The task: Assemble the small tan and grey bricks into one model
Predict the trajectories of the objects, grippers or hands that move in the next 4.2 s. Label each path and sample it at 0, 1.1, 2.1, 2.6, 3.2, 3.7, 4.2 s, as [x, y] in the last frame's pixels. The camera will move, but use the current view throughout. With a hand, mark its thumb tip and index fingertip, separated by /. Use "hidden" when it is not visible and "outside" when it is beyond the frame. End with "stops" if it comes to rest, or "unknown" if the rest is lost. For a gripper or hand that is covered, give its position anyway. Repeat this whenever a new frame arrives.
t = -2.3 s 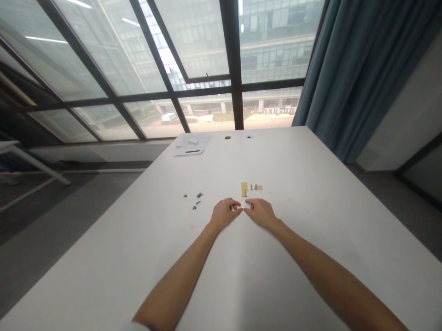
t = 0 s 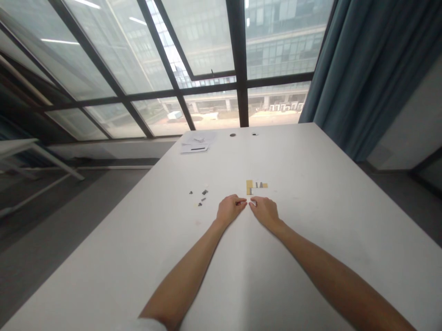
left hand: [245, 203]/[246, 201] [244, 203]/[245, 201] [244, 203]/[244, 200] [207, 186]/[205, 183] [206, 188]/[204, 185] [207, 187]/[204, 185] [212, 180]/[209, 178]
right hand: [251, 203]/[251, 201] [251, 203]/[251, 201] [251, 202]/[251, 203] [252, 196]/[255, 207] stops

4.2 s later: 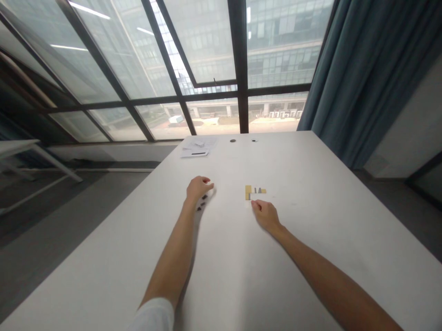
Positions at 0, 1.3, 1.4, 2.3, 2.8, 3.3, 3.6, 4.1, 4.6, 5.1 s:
small cream brick: [213, 186] [247, 206] stops
left hand: [212, 185]/[209, 182] [244, 213]/[245, 206] [244, 213]/[245, 206] [246, 213]/[246, 206] [247, 212]/[247, 205] [246, 212]/[247, 204] [246, 212]/[247, 203] [247, 212]/[247, 205] stops
right hand: [253, 202]/[254, 211] [250, 214]/[246, 207] [250, 215]/[247, 207] [251, 215]/[249, 206] [252, 214]/[249, 206] [252, 214]/[249, 205] [252, 213]/[250, 206] [251, 213]/[250, 206] [255, 205]/[256, 200] [254, 208]/[254, 203]

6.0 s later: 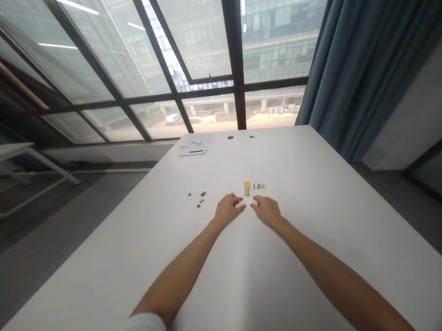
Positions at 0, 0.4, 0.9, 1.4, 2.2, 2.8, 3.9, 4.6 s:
left hand: [244, 205]/[243, 201] [244, 206]/[243, 201] [245, 205]/[243, 200] [245, 204]/[243, 200] [236, 197]/[236, 207] [237, 198]/[236, 207] [237, 199]/[236, 207] [195, 191]/[197, 189]
right hand: [253, 204]/[253, 199] [252, 204]/[254, 200] [252, 204]/[252, 201] [252, 204]/[253, 201] [263, 196]/[261, 200] stops

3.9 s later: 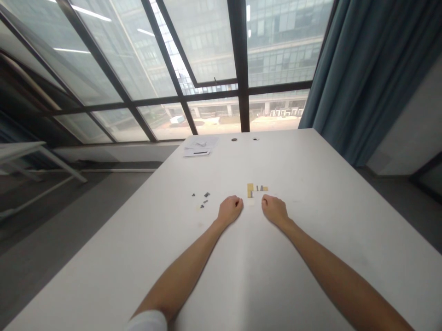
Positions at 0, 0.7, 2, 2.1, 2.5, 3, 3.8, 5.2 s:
dark grey square plate: [207, 194] [207, 194] [207, 195] [207, 195] [234, 197] [249, 203] stops
left hand: [241, 200]/[240, 209] [199, 192]/[201, 190] [205, 197]/[206, 195] [206, 196]/[207, 194] [231, 198]/[233, 194] [247, 208]/[249, 201] [247, 208]/[251, 199] [245, 202]/[247, 196]
right hand: [265, 200]/[264, 204] [266, 200]/[264, 204] [266, 200]/[264, 205] [266, 200]/[264, 204] [263, 199]/[260, 198] [252, 207]/[250, 204] [253, 207]/[252, 206] [256, 205]/[253, 202]

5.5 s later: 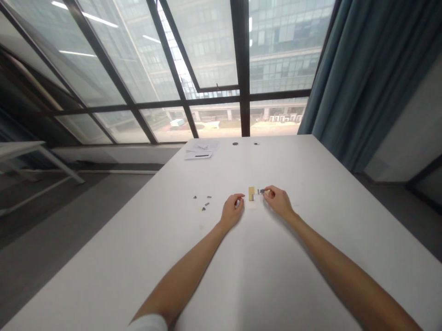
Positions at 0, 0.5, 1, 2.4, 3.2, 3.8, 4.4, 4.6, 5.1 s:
left hand: [241, 201]/[244, 197] [241, 201]/[244, 197] [241, 202]/[244, 197] [241, 202]/[245, 198] [241, 202]/[244, 199] [241, 203]/[244, 200] [242, 202]/[245, 200] [243, 202]/[246, 198] [200, 208]/[201, 203]
right hand: [265, 195]/[263, 193] [262, 199]/[260, 198] [261, 199]/[260, 197] [259, 198]/[261, 197] [278, 187]/[276, 195] stops

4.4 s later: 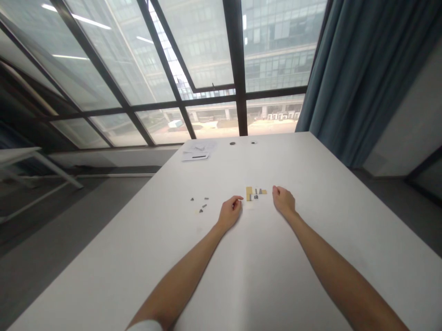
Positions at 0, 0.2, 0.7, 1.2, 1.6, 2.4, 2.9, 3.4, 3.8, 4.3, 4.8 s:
thin tan brick: [197, 212] [197, 212] [197, 212] [197, 212] [201, 203] [202, 199] [235, 192] [249, 200] stops
left hand: [239, 203]/[243, 201] [240, 202]/[243, 199] [197, 210]/[199, 205] [195, 215]/[196, 211] [201, 204]/[199, 206] [202, 202]/[200, 202] [236, 191]/[236, 196] [249, 203]/[252, 206] [248, 207]/[248, 200] stops
right hand: [274, 187]/[274, 196] [274, 187]/[274, 196] [274, 187]/[274, 196] [274, 187]/[274, 196] [274, 187]/[274, 196] [274, 188]/[274, 196] [262, 193]/[260, 193] [251, 199]/[252, 203] [251, 202]/[253, 206] [250, 206]/[248, 201] [252, 206]/[249, 203]

